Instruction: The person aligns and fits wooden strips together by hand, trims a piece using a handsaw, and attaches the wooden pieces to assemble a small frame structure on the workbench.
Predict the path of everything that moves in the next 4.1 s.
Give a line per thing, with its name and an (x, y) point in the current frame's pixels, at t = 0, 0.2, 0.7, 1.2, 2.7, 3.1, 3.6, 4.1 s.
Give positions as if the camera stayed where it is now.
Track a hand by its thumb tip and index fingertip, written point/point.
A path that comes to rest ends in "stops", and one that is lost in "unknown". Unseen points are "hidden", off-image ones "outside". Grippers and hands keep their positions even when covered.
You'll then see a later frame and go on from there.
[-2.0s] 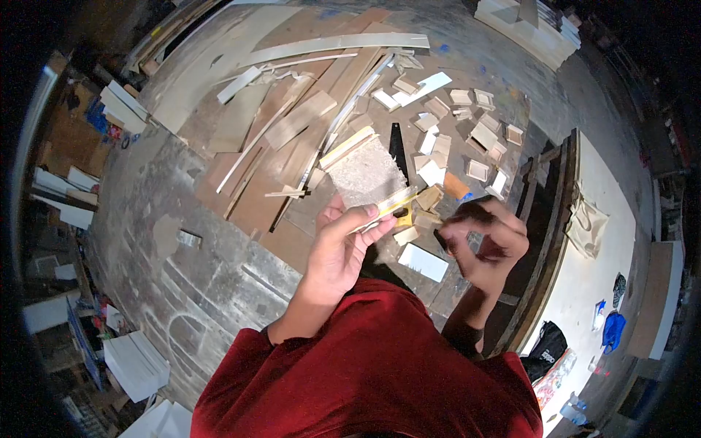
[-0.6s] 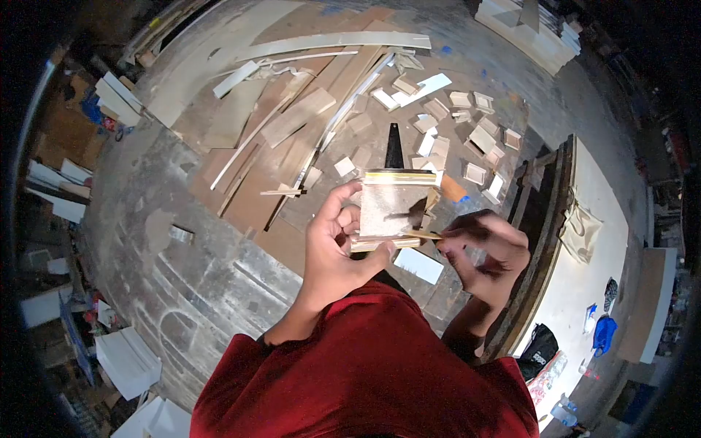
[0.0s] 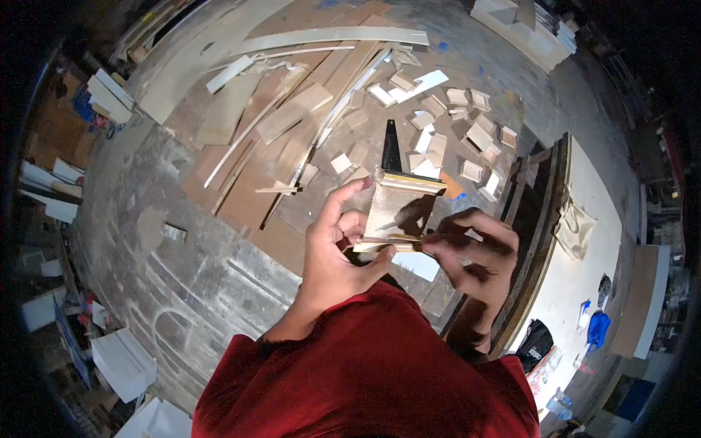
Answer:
small U-shaped plywood frame: (399, 212) (398, 211) (403, 214) (406, 219) (409, 217) (414, 212) (413, 217) (412, 220)
small thin wooden stick: (406, 238) (405, 241) (412, 244) (418, 250) (419, 239) (440, 219) (436, 208) (439, 209)
left hand: (392, 248)/(365, 182) (390, 246)/(360, 178) (397, 250)/(364, 179) (398, 256)/(365, 184) (404, 247)/(365, 181) (410, 249)/(384, 183) (414, 257)/(391, 193) (411, 261)/(388, 198)
right hand: (433, 253)/(434, 234) (434, 258)/(427, 243) (441, 263)/(436, 252) (442, 268)/(438, 255) (450, 264)/(448, 248) (465, 242)/(469, 226) (455, 232)/(464, 223) (459, 235)/(465, 228)

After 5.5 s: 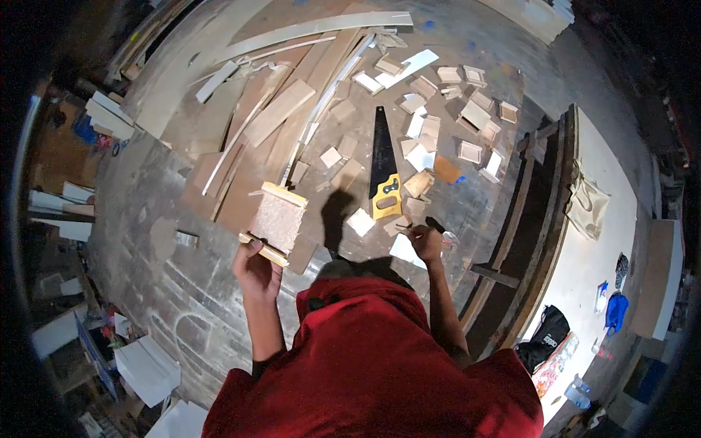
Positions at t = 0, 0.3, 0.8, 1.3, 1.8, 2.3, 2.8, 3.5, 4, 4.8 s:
small U-shaped plywood frame: (275, 223) (258, 238) (317, 237) (281, 229) (248, 243) (266, 228) (305, 226) (358, 231) (360, 231) (343, 230)
narrow plywood strip: (257, 193) (257, 193) (257, 193) (257, 193) (259, 189) (266, 185) (304, 202) (362, 207) (365, 206) (346, 205)
left hand: (253, 242)/(259, 221) (243, 256)/(245, 231) (302, 239)/(315, 227) (267, 231)/(276, 224) (238, 242)/(243, 240) (251, 229)/(260, 223) (286, 223)/(295, 221) (336, 225)/(345, 220) (337, 225)/(346, 220) (323, 225)/(335, 216)
right hand: (406, 234)/(411, 230) (400, 229)/(412, 218) (329, 235)/(332, 218) (302, 188)/(310, 183) (277, 187)/(282, 193) (304, 187)/(303, 193) (354, 201)/(353, 205) (410, 209)/(410, 214) (412, 209)/(413, 215) (395, 210)/(396, 214)

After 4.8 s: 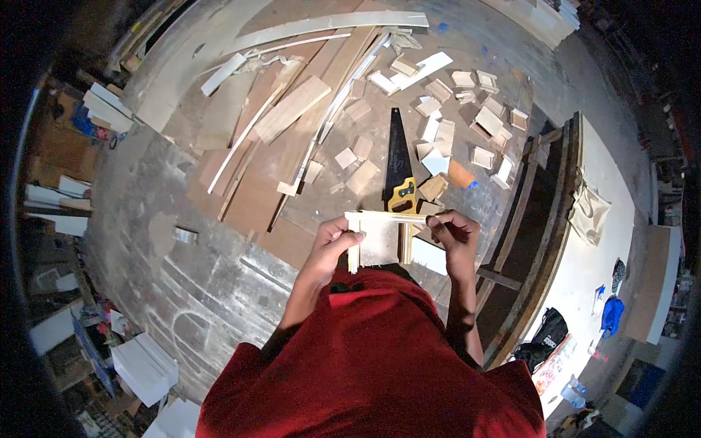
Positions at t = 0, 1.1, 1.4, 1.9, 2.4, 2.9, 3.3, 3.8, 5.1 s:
small U-shaped plywood frame: (379, 241) (337, 228) (337, 227) (339, 226) (346, 231) (348, 237) (349, 239) (352, 237) (327, 224)
narrow plywood strip: (387, 217) (339, 206) (340, 205) (342, 207) (351, 215) (354, 220) (356, 222) (358, 221) (364, 220)
left hand: (359, 236)/(370, 226) (316, 210)/(326, 208) (318, 211)/(329, 211) (323, 210)/(330, 214) (329, 218)/(338, 218) (331, 226)/(341, 224) (333, 227)/(344, 226) (337, 224)/(346, 223) (325, 224)/(296, 210)
right hand: (430, 222)/(431, 225) (369, 216)/(369, 220) (370, 215)/(370, 220) (375, 215)/(374, 220) (384, 221)/(385, 224) (385, 227)/(387, 232) (388, 227)/(390, 232) (391, 226)/(392, 232) (400, 228)/(397, 232)

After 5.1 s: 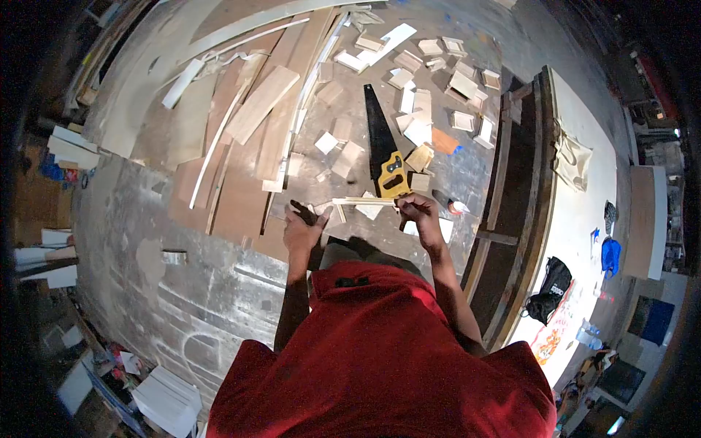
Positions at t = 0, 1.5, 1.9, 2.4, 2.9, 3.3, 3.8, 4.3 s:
narrow plywood strip: (364, 201) (319, 225) (314, 205) (408, 247) (474, 278) (482, 269) (477, 263) (468, 262)
handsaw with yellow handle: (383, 147) (385, 143) (396, 141) (607, 241) (539, 266) (491, 262) (486, 259) (483, 260)
left hand: (321, 214)/(287, 206) (306, 237)/(308, 236) (310, 214)/(310, 214) (404, 253)/(401, 250) (471, 280)/(469, 276) (480, 268)/(479, 266) (474, 262)/(473, 261) (475, 250)/(474, 247)
right hand: (402, 204)/(399, 208) (398, 179)/(401, 184) (415, 167)/(423, 160) (591, 301)/(600, 289) (539, 286)/(542, 282) (489, 267)/(491, 269) (481, 264)/(485, 265) (480, 263)/(484, 262)

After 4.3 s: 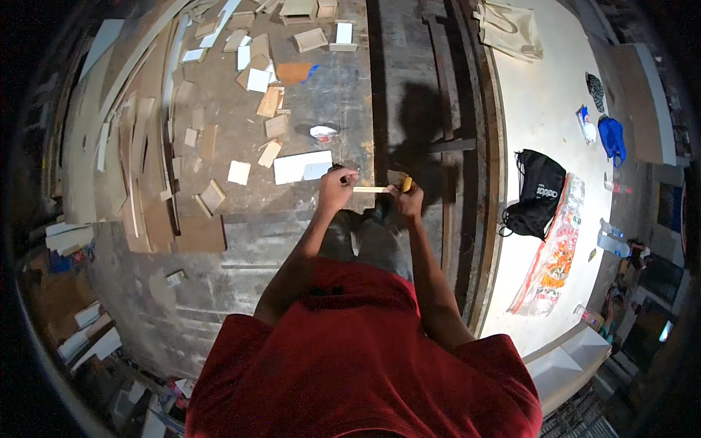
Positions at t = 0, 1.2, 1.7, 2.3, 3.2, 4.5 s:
narrow plywood strip: (371, 189) (377, 190) (375, 190) (275, 221) (199, 190) (379, 194)
handsaw with yellow handle: (401, 181) (402, 180) (399, 181) (400, 207) (371, 240) (404, 181)
left hand: (355, 175)/(355, 172) (371, 177)/(376, 165) (372, 174)/(372, 162) (267, 233)/(268, 233) (196, 189)/(198, 186) (375, 194)/(367, 192)
right hand: (388, 187)/(397, 184) (387, 186)/(396, 182) (388, 188)/(395, 185) (394, 213)/(400, 210) (375, 231)/(375, 236) (399, 192)/(403, 189)

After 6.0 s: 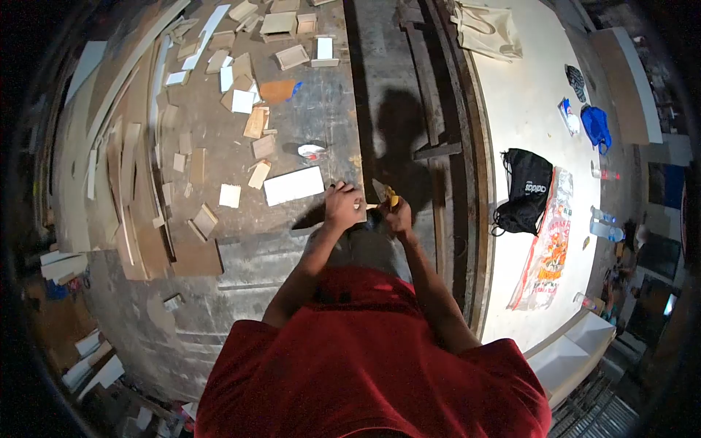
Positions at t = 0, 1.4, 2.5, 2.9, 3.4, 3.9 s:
handsaw with yellow handle: (386, 193) (398, 207) (368, 198) (375, 198) (375, 199) (372, 209)
left hand: (362, 201)/(359, 199) (359, 179)/(352, 165) (352, 181)/(347, 166) (352, 179)/(348, 165) (349, 177)/(346, 166) (352, 183)/(345, 168)
right hand: (380, 206)/(387, 202) (405, 220)/(398, 225) (366, 225)/(369, 218) (375, 217)/(376, 219) (378, 219)/(378, 223) (373, 227)/(372, 228)

